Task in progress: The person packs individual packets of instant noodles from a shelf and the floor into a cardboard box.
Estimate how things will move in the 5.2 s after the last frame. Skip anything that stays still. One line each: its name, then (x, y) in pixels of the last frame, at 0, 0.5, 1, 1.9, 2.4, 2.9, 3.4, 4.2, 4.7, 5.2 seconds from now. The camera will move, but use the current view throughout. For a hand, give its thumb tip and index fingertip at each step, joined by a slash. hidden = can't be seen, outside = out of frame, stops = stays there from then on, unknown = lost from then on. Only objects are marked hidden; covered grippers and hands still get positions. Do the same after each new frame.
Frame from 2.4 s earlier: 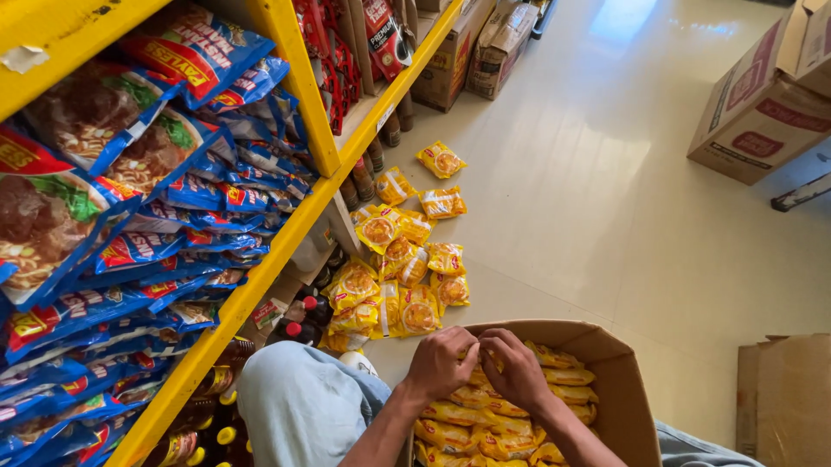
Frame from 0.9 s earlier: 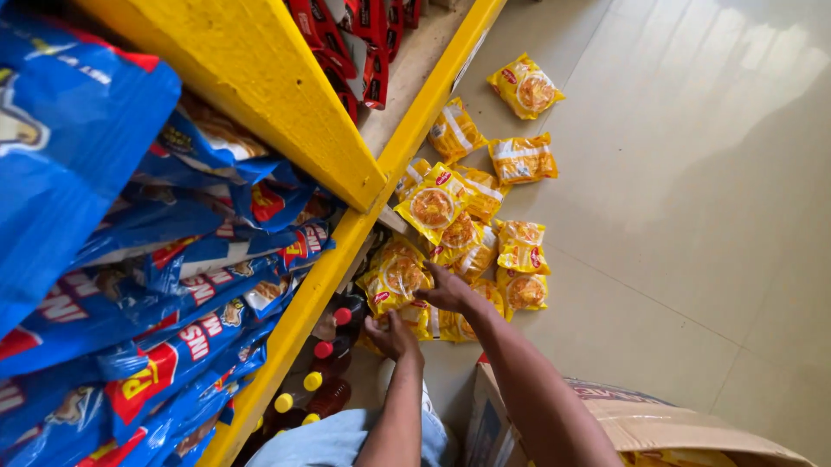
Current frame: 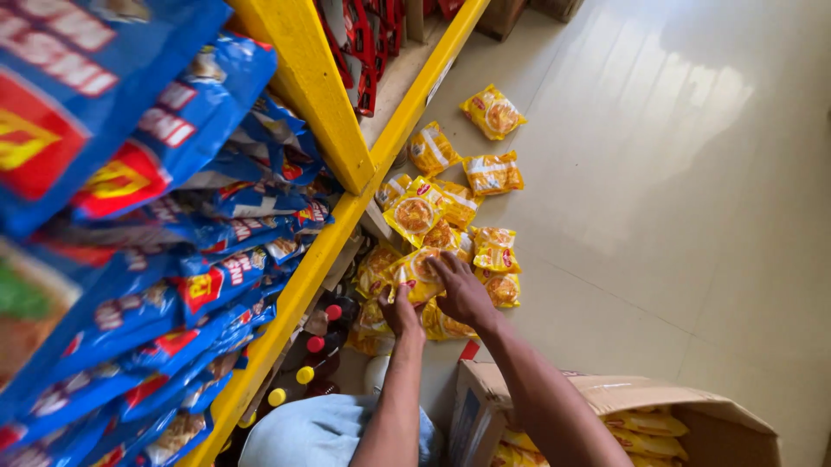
yellow instant noodle packet: (418, 275) (503, 296) (663, 416) outside (572, 461) (556, 438) (539, 424) (582, 435) stops
left hand: (403, 286)/(386, 282) (480, 301)/(477, 282) (646, 430)/(627, 374) outside/(572, 462) outside/(554, 448) outside outside outside/(549, 463) outside outside
right hand: (440, 300)/(430, 257) (525, 333)/(513, 285) outside/(720, 417) outside/(653, 466) outside/(602, 452) (589, 457)/(586, 441) (568, 444)/(561, 429) outside/(589, 463) outside/(581, 465) (619, 466)/(615, 456)

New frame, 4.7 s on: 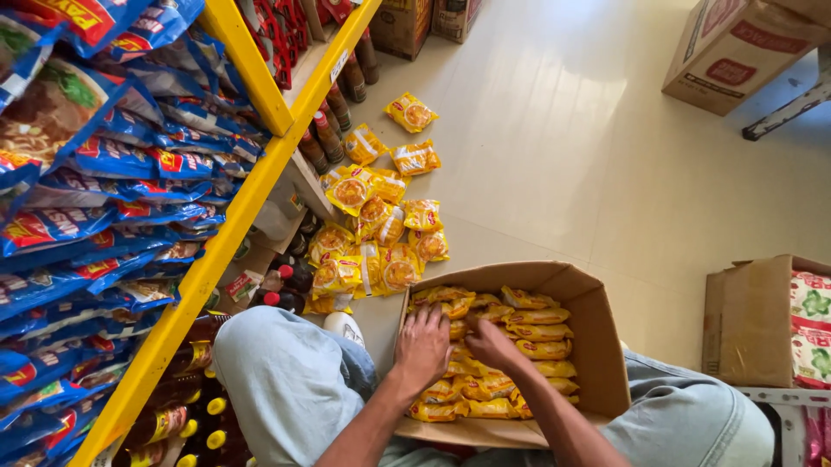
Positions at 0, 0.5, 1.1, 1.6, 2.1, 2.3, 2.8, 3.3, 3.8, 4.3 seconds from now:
yellow instant noodle packet: (422, 215) (422, 215) (422, 215) (422, 215) (422, 215) (422, 215) (415, 218) (412, 213) (424, 204) (496, 239)
open cardboard box of yellow packets: (509, 355) (509, 355) (500, 345) (509, 330) stops
left hand: (452, 347)/(444, 317) (455, 344)/(444, 319) (414, 299)/(391, 275) (419, 283)/(413, 275) (409, 254)/(414, 260) (424, 260)/(425, 268) (412, 237)/(403, 237) (405, 224)/(401, 219) (404, 209)/(420, 203) (498, 247)/(490, 210)
right hand: (468, 336)/(464, 329) (475, 309)/(474, 305) (456, 318)/(449, 307) (457, 313)/(452, 298) (448, 225)/(443, 222) (440, 212)/(439, 210) (432, 234)/(430, 223) (429, 236)/(418, 223) (442, 211)/(435, 181) (511, 254)/(509, 223)

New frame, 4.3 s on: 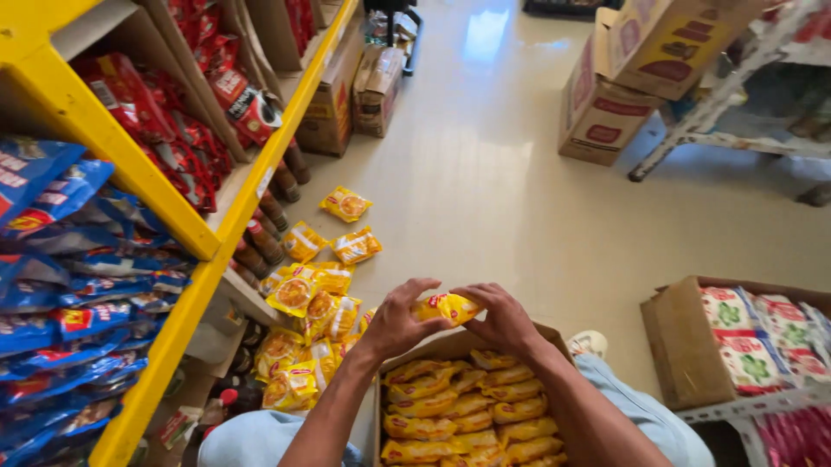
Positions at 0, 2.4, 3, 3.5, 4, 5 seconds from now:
left hand: (448, 317)/(434, 281) (469, 462)/(468, 464) (468, 459)/(467, 461) (477, 453)/(480, 451) (478, 424)/(475, 418) (320, 314)/(314, 317)

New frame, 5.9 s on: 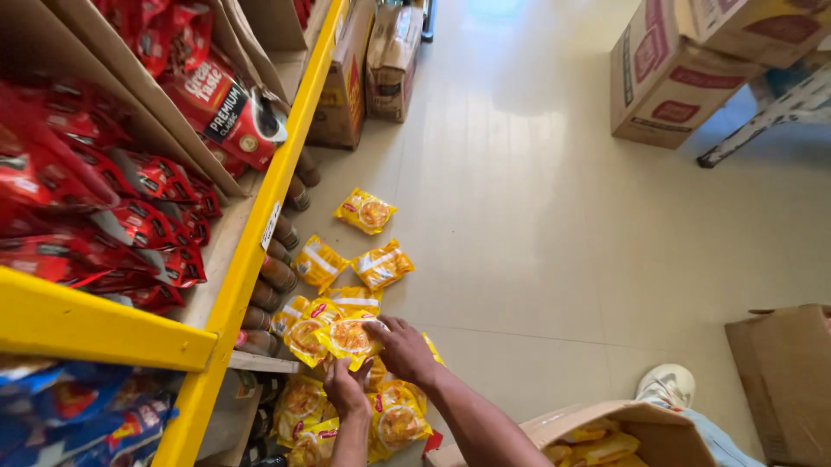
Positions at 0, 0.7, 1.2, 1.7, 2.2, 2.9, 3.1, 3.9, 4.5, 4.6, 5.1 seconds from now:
yellow instant noodle packet: (351, 337) (443, 370) (542, 423) outside outside outside outside outside hidden hidden hidden
left hand: (344, 357)/(344, 344) (443, 394)/(425, 371) (547, 454)/(522, 416) outside outside outside outside outside outside outside (340, 382)/(341, 380)
right hand: (378, 355)/(364, 323) (475, 397)/(459, 368) outside/(579, 433) outside outside outside outside outside outside outside (362, 452)/(361, 452)

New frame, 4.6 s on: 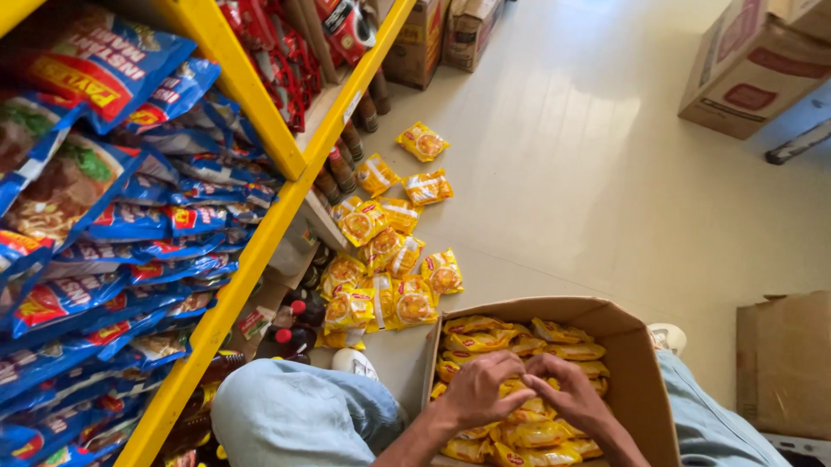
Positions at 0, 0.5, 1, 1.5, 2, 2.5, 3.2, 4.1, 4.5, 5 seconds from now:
yellow instant noodle packet: (351, 309) (349, 301) (347, 294) (357, 300) (359, 274) (354, 233) (546, 353) (517, 397) (516, 402) (516, 405)
left hand: (530, 395)/(521, 374) (377, 236)/(378, 239) (342, 300)/(337, 310) (341, 304)/(330, 318) (337, 280)/(321, 272) (327, 231)/(329, 220) (520, 371)/(523, 329) (497, 417)/(490, 400) (507, 431)/(492, 407) (518, 447)/(497, 409)
right hand: (526, 381)/(527, 381) (385, 272)/(384, 276) (356, 286)/(359, 280) (362, 304)/(368, 303) (359, 279)/(369, 269) (390, 241)/(389, 240) (576, 365)/(571, 335) (525, 415)/(526, 394) (527, 426)/(529, 405) (525, 425)/(524, 408)

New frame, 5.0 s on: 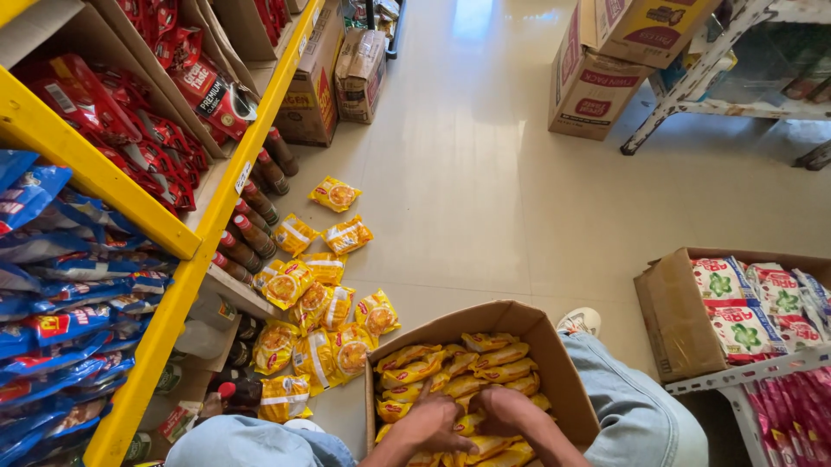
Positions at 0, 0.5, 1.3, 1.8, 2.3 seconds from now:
left hand: (474, 455)/(451, 425) (477, 451)/(454, 428) (475, 430)/(465, 412) (439, 390)/(434, 377) (246, 341)/(255, 339)
right hand: (479, 432)/(476, 417) (477, 428)/(477, 416) (472, 414)/(480, 408) (438, 386)/(440, 378) (292, 328)/(292, 320)

